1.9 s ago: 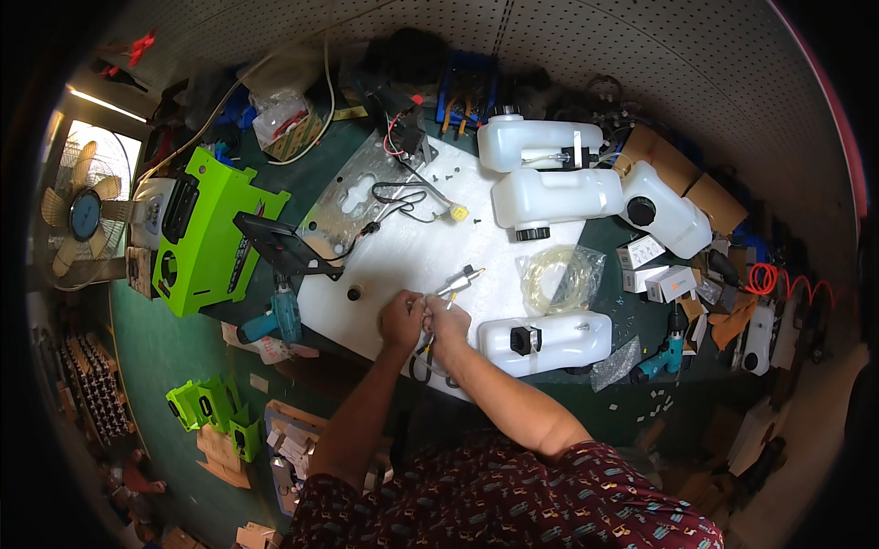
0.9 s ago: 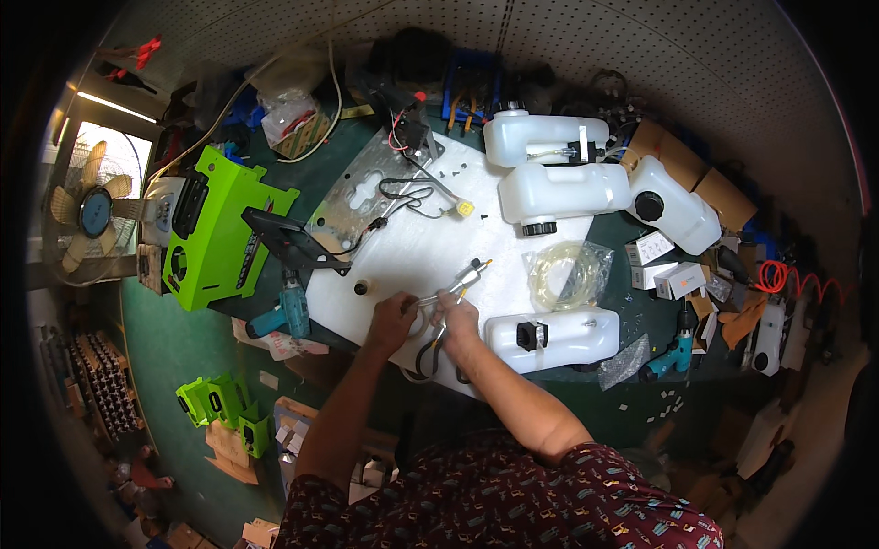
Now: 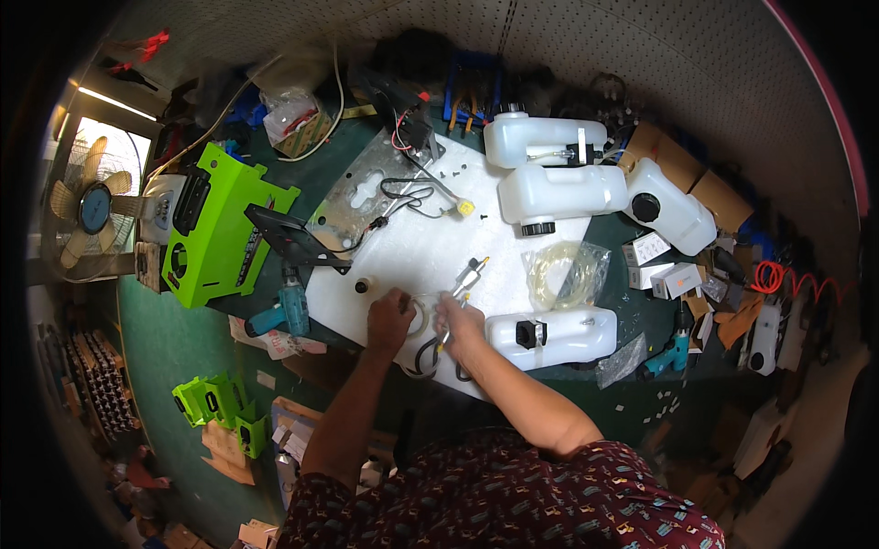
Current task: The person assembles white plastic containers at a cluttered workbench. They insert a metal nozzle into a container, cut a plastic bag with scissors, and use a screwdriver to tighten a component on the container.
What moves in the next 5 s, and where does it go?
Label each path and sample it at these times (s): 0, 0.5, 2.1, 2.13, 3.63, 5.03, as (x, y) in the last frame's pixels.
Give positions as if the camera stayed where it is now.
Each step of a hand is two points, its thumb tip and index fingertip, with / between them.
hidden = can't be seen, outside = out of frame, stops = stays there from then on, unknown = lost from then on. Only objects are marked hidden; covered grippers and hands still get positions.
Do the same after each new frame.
black-handled scissors: (430, 353) (430, 353) (483, 318) (484, 319) (448, 319) (448, 319)
metal nozzle with brass and yellow ends: (457, 306) (455, 289) (519, 281) (520, 282) (515, 308) (570, 278)
short clear tube: hidden (429, 297) (436, 309) (434, 313) hidden (468, 341)
left hand: (411, 302)/(405, 301) (434, 301)/(427, 297) (481, 349)/(483, 321) (481, 349)/(483, 321) (485, 304)/(484, 292) (386, 326)/(385, 325)
right hand: (442, 292)/(442, 301) (446, 300)/(454, 292) (503, 287)/(506, 289) (503, 288)/(506, 290) (514, 275)/(500, 277) (564, 279)/(566, 286)

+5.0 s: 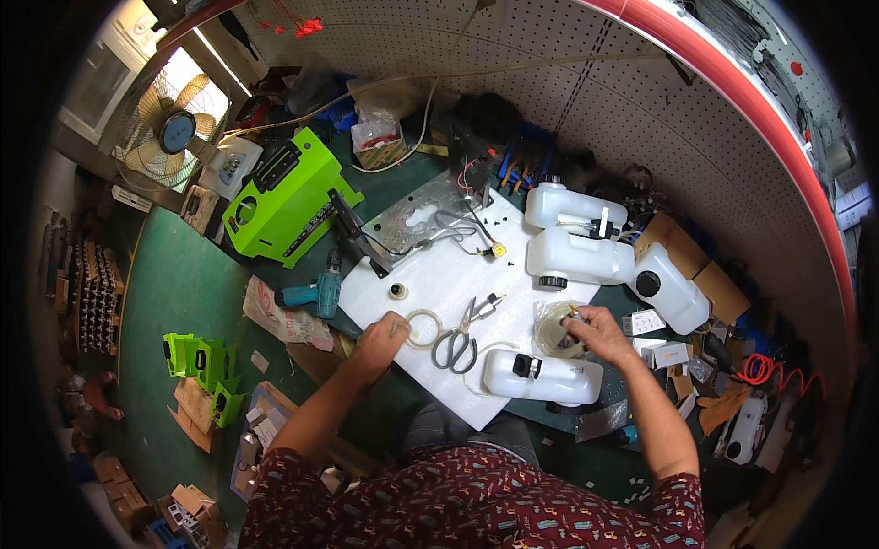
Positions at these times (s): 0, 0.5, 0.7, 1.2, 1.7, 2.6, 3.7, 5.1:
small bottle with black nozzle: (398, 291) (398, 291) (398, 291) (407, 301) (441, 321) (456, 319) (423, 301) (400, 296)
metal nozzle with brass and yellow ends: (570, 327) (467, 323) (484, 334) (505, 342) (510, 343) (520, 342) (508, 346) (593, 384)
short clear tube: (471, 364) (469, 380) (467, 380) (471, 379) (474, 379) (482, 384) (479, 381) hidden
left hand: (405, 330)/(403, 331) (434, 320)/(446, 311) (406, 314)/(390, 299) (416, 309)/(408, 289) (439, 335)/(444, 305) (443, 332)/(459, 303) (430, 312)/(425, 288) (555, 347)/(555, 346)
right hand: (565, 326)/(566, 333) (446, 325)/(446, 324) (460, 326)/(459, 321) (487, 326)/(482, 325) (492, 329)/(484, 327) (501, 332)/(492, 328) (494, 332)/(486, 328) (580, 372)/(581, 376)

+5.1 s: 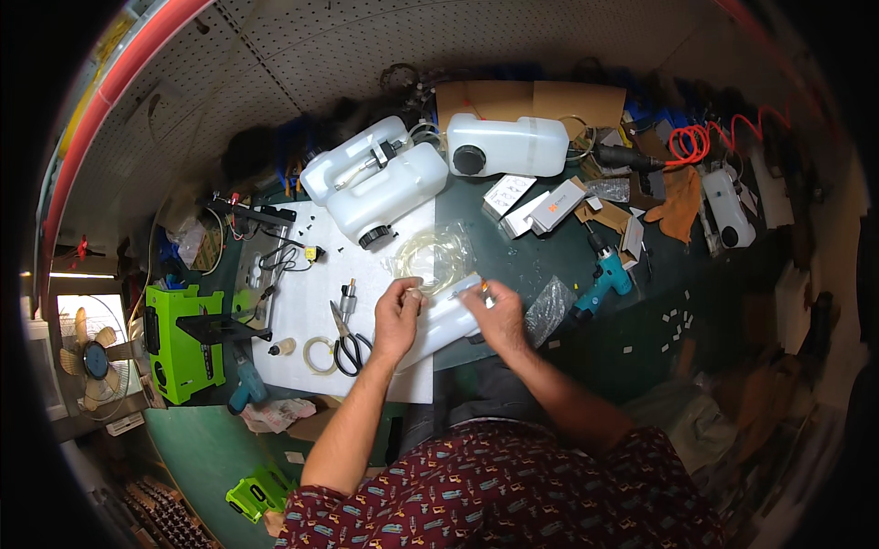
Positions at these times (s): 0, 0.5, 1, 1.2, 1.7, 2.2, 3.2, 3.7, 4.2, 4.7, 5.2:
metal nozzle with brass and yellow ends: (486, 296) (476, 273) stops
left hand: (417, 292)/(420, 289) (437, 306)/(433, 305) (438, 310)/(435, 309) stops
right hand: (460, 295)/(468, 297) (456, 277)/(477, 268) stops

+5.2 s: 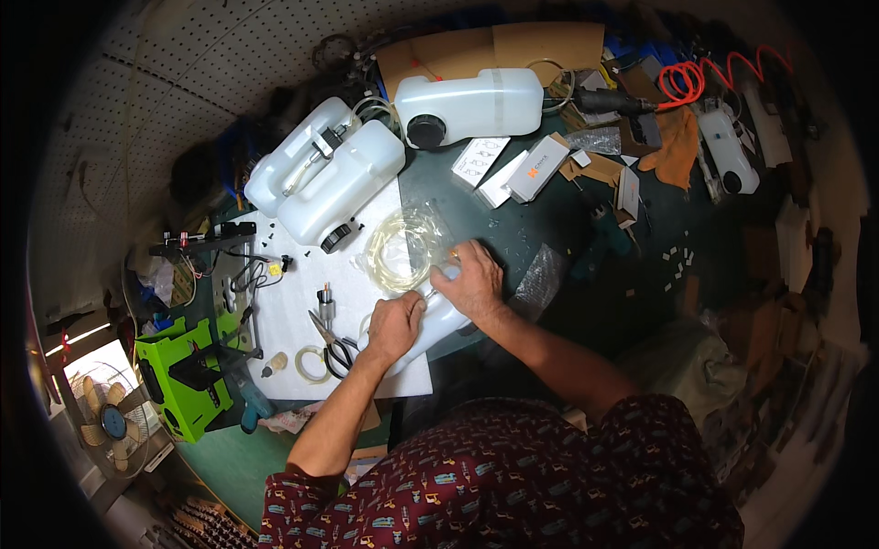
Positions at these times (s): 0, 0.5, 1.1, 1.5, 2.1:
left hand: (424, 303)/(420, 307) (427, 302)/(423, 308) (406, 308)/(399, 308) (411, 309)/(406, 309) (419, 306)/(413, 310)

